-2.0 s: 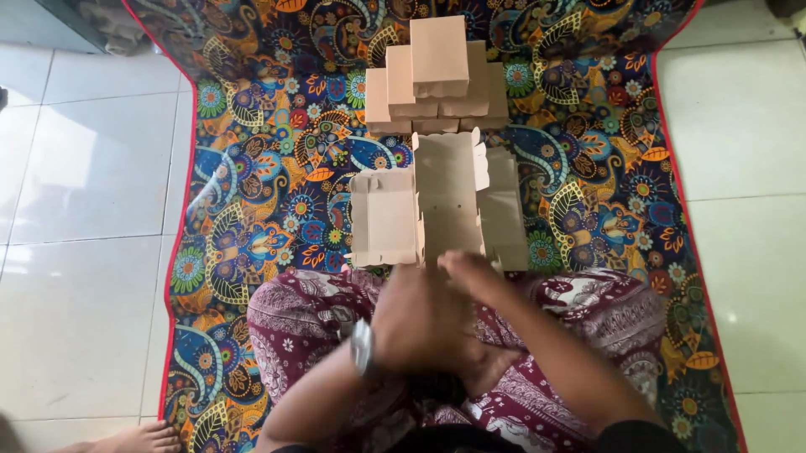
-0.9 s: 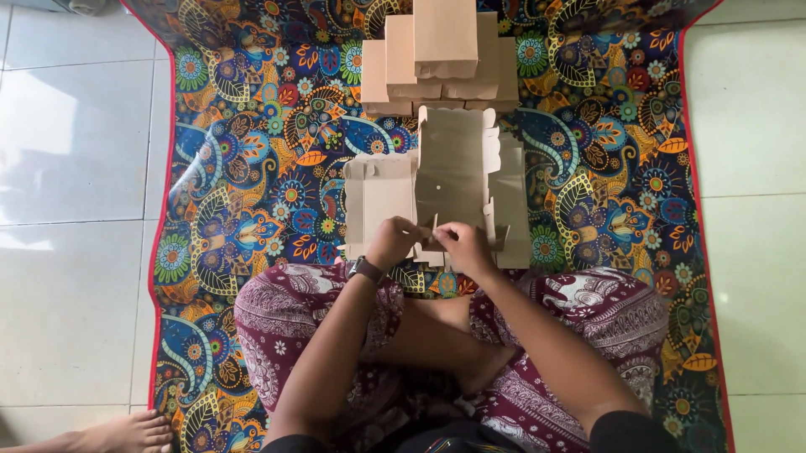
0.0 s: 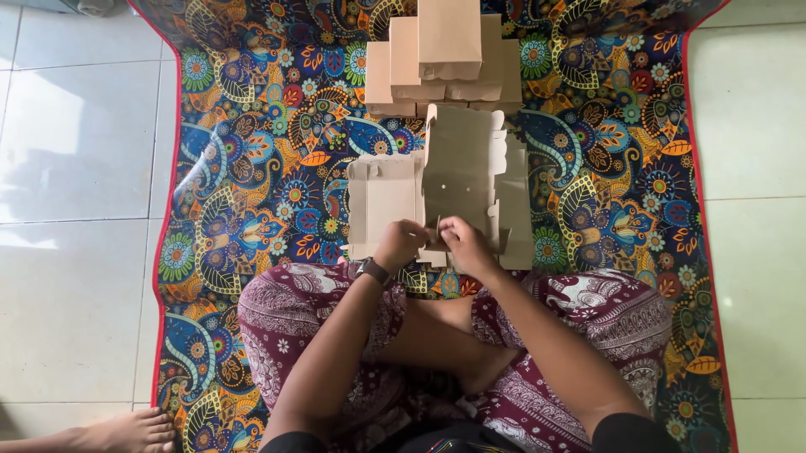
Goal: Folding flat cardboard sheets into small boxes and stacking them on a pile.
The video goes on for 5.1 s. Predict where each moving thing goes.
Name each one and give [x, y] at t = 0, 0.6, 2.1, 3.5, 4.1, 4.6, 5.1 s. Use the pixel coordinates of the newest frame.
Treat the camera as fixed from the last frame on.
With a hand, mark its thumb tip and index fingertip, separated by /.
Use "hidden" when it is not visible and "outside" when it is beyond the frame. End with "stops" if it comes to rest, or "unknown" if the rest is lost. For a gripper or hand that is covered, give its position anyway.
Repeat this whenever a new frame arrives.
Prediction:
brown cardboard folding box: [460, 182] [458, 185] [433, 189] [436, 188] [455, 193] [497, 210] [488, 212]
left hand: [429, 235]/[428, 241] [434, 248]/[424, 238] [454, 234]/[447, 242] [465, 238]/[468, 230] [447, 249]/[440, 193] [446, 239]/[444, 237] [433, 231]/[433, 231]
right hand: [442, 235]/[439, 231] [438, 248]/[435, 244] [477, 224]/[501, 201] [467, 242]/[475, 220] [491, 196]/[515, 176] [480, 213]/[482, 210] [446, 234]/[445, 228]

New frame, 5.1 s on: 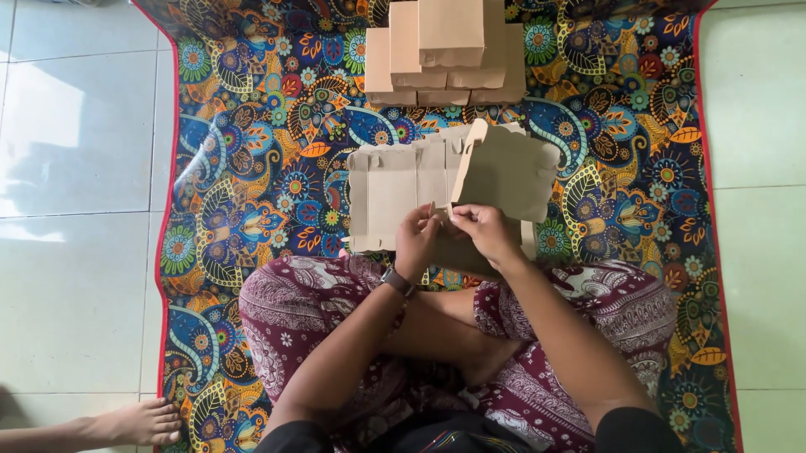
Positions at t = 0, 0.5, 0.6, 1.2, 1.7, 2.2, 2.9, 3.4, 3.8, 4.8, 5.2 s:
brown cardboard folding box: [495, 195] [496, 198] [495, 197] [498, 200] [498, 200] [493, 201] [487, 202] [487, 203] [472, 186] [401, 207] [407, 194]
left hand: [439, 215]/[438, 215] [444, 222]/[444, 223] [442, 220]/[442, 222] [441, 221]/[441, 222] [439, 221]/[440, 221] [437, 219]/[438, 219] [444, 224]/[443, 223] [448, 221]/[447, 210] [431, 205]/[429, 196] [413, 207]/[409, 191] [450, 223]/[449, 209]
right hand: [452, 218]/[450, 212] [450, 220]/[451, 212] [452, 219]/[453, 212] [449, 222]/[451, 214] [450, 221]/[451, 211] [452, 223]/[450, 216] [452, 219]/[451, 214] [452, 225]/[446, 220] [452, 219]/[454, 213] [438, 232]/[457, 202] [461, 212]/[460, 207]

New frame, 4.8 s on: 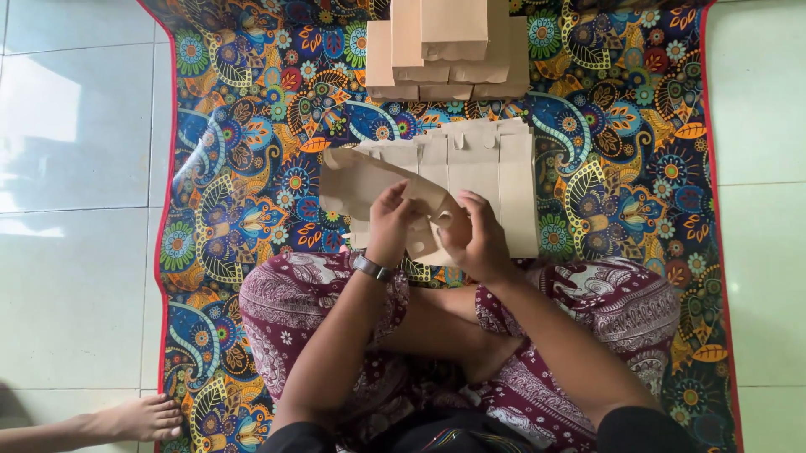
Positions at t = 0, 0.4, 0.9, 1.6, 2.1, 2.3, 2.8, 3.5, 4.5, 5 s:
brown cardboard folding box: [401, 201] [407, 188] [406, 190] [410, 191] [429, 184] [450, 174] [444, 191] [470, 201] stops
left hand: [413, 202]/[409, 184] [450, 217]/[449, 204] [448, 214]/[448, 205] [450, 215]/[448, 204] [461, 229]/[467, 212] [449, 218]/[454, 202] [404, 175]/[387, 150] [445, 205]/[447, 200] stops
right hand: [439, 227]/[458, 196] [461, 207]/[461, 202] [462, 211]/[460, 207] [465, 203]/[461, 203] [456, 212]/[469, 205] [475, 202]/[480, 196] [483, 218]/[483, 198] [468, 198]/[470, 205] [454, 208]/[459, 212] [454, 210]/[459, 214]

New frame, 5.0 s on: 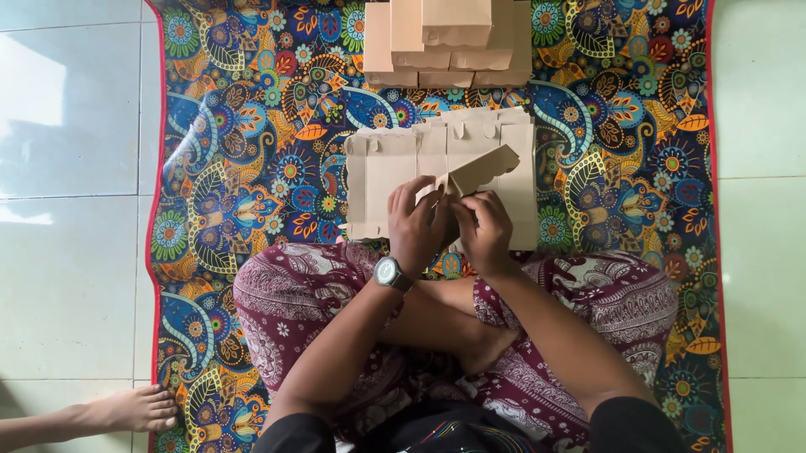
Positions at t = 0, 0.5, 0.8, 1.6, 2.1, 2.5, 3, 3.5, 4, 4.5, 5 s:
brown cardboard folding box: [466, 186] [468, 187] [468, 193] [434, 196] [437, 191] [428, 189] [429, 190] [424, 186] [424, 187] [430, 188] [457, 190]
left hand: [445, 195]/[441, 195] [456, 204]/[449, 197] [458, 207]/[448, 182] [383, 169]/[381, 144] [441, 195]/[422, 178] [449, 201]/[446, 198] [447, 203]/[450, 199] [449, 210]/[451, 193] [454, 229]/[448, 193] [452, 211]/[451, 190] [410, 180]/[406, 153]
right hand: [453, 201]/[458, 205] [453, 204]/[463, 199] [453, 207]/[456, 213] [484, 176]/[495, 168] [460, 197]/[462, 188] [455, 201]/[456, 200] [455, 201]/[455, 200] [457, 201]/[456, 196] [454, 201]/[458, 200] [461, 206]/[470, 200] [520, 186]/[529, 155]

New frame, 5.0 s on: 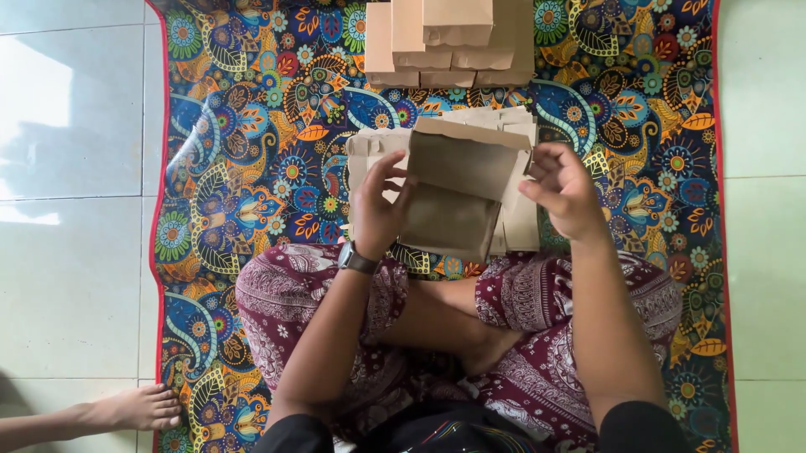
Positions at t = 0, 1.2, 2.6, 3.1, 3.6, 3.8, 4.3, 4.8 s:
brown cardboard folding box: [458, 189] [453, 193] [453, 177] stops
left hand: [411, 179]/[407, 151] [422, 187]/[409, 188] [421, 174]/[420, 167] [429, 167]/[403, 166] [401, 165]/[393, 171] [408, 165]/[399, 175] stops
right hand: [522, 185]/[531, 153] [488, 192]/[496, 179] [495, 179]/[493, 177] [477, 179]/[482, 174] [459, 190]/[473, 178] [467, 185]/[473, 173] [468, 186]/[469, 180] [467, 188]/[465, 182]

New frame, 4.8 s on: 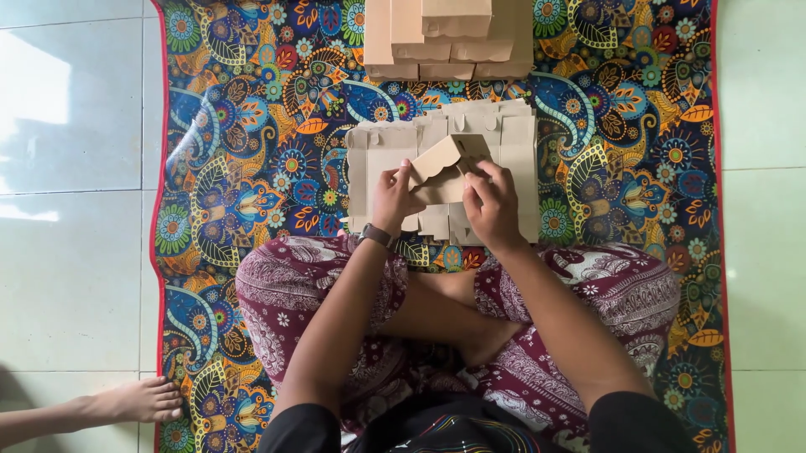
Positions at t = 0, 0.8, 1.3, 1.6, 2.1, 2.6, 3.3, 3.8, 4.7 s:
brown cardboard folding box: [450, 170] [451, 170] [449, 172] [449, 156] [456, 182] [309, 103] [307, 113] [317, 114] [320, 115]
stack of flat cardboard sheets: [409, 143] [409, 143] [409, 143] [409, 143] [409, 143] [449, 175] [455, 180] [473, 175] [464, 180]
left hand: [405, 160]/[401, 172] [413, 158]/[406, 171] [427, 170]/[406, 163] [419, 162]/[388, 152] [421, 163]/[407, 153] [275, 91]/[277, 105] [311, 113]/[271, 100] [320, 114]/[279, 99] [324, 113]/[281, 101]
right hand: [468, 182]/[466, 176] [471, 180]/[466, 177] [483, 166]/[494, 175] [478, 170]/[499, 158] [495, 161]/[503, 150] [518, 167]/[540, 156] [521, 169]/[544, 170] [543, 158]/[569, 158] [538, 163]/[554, 160]

